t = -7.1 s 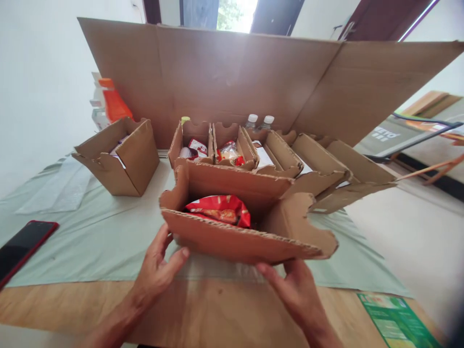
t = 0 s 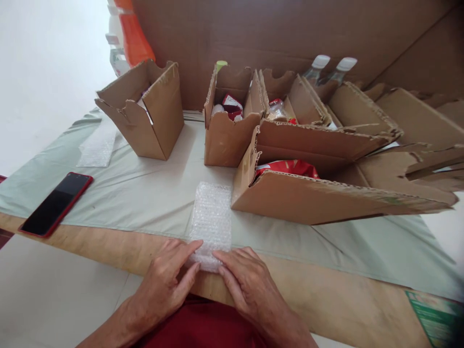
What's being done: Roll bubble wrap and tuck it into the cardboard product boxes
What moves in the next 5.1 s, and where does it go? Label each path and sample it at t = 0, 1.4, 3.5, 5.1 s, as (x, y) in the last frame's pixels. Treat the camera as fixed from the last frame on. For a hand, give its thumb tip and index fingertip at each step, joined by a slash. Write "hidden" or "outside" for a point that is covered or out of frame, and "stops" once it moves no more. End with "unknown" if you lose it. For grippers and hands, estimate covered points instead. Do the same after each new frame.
cardboard box with red snack bags: (319, 179) (319, 179) (328, 196) (252, 205)
bubble wrap strip: (210, 228) (207, 240) (448, 166) (170, 138)
left hand: (194, 258)/(204, 241) (192, 246)/(198, 232) (253, 208)/(284, 205) (219, 235)/(213, 217)
right hand: (226, 261)/(213, 256) (227, 262)/(221, 246) (449, 165)/(443, 165) (320, 255)/(318, 215)

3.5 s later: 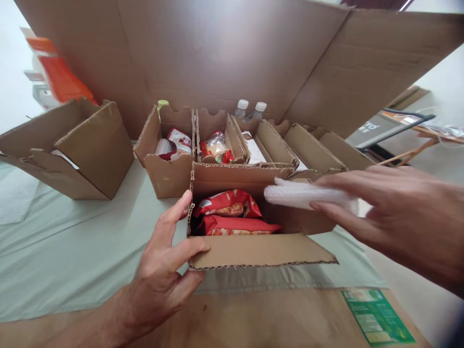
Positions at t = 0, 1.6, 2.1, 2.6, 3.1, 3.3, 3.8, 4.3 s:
cardboard box with red snack bags: (250, 224) (187, 245) (158, 262) (102, 251) (82, 237) (71, 231) (100, 189) (120, 151)
bubble wrap strip: (308, 197) (130, 130) stops
left hand: (185, 252)/(208, 246) (142, 300)/(145, 270) (104, 322)/(108, 296) unknown
right hand: (312, 194)/(315, 189) (242, 296)/(242, 248) (198, 287)/(200, 244) (144, 219)/(161, 186) (125, 196)/(141, 171) (114, 198)/(132, 171) (145, 195)/(140, 184) (166, 197)/(160, 197)

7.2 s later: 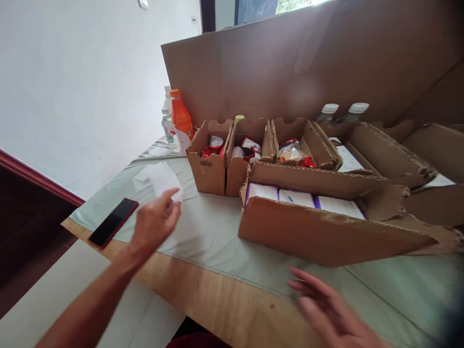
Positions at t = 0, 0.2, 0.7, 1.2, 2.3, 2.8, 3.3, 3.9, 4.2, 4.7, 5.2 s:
bubble wrap strip: (165, 181) (225, 249) (304, 296) (291, 287) (295, 281) (291, 282) (299, 308) (255, 309) (267, 305) (239, 274) (248, 270)
left hand: (178, 203)/(178, 191) (271, 295)/(263, 243) (230, 277)/(243, 269) (239, 269)/(248, 259) (222, 260)/(227, 248) (206, 245)/(202, 236) (213, 251)/(211, 241) (194, 238)/(196, 222) (197, 244)/(202, 228) (225, 261)/(225, 240) (227, 258)/(242, 253)
right hand: (304, 301)/(299, 273) (263, 291)/(266, 250) (409, 328)/(403, 300) (264, 288)/(258, 266) (361, 311)/(357, 290) (409, 343)/(391, 315) (384, 340)/(377, 325) (318, 319)/(296, 315) (382, 308)/(360, 334) (248, 237)/(248, 259) (268, 269)/(258, 262)

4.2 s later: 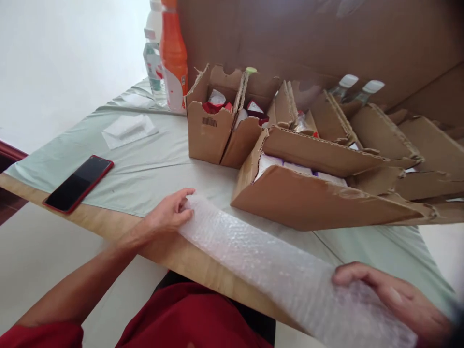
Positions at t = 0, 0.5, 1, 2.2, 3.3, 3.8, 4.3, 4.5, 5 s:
cardboard box with white and purple packs: (315, 184) (315, 184) (315, 184) (315, 184) (315, 184) (315, 184) (315, 184) (315, 184) (387, 264)
bubble wrap strip: (279, 269) (245, 241) (251, 239) (246, 239) (387, 151) (313, 180) (358, 176) stops
left hand: (194, 211)/(198, 194) (226, 227)/(224, 207) (229, 225)/(246, 221) (218, 217)/(211, 219) (316, 144)/(310, 143) unknown
right hand: (369, 266)/(336, 281) (253, 206)/(245, 225) (269, 235)/(258, 228) (279, 242)/(282, 249) outside/(434, 155) (364, 195)/(337, 185) unknown

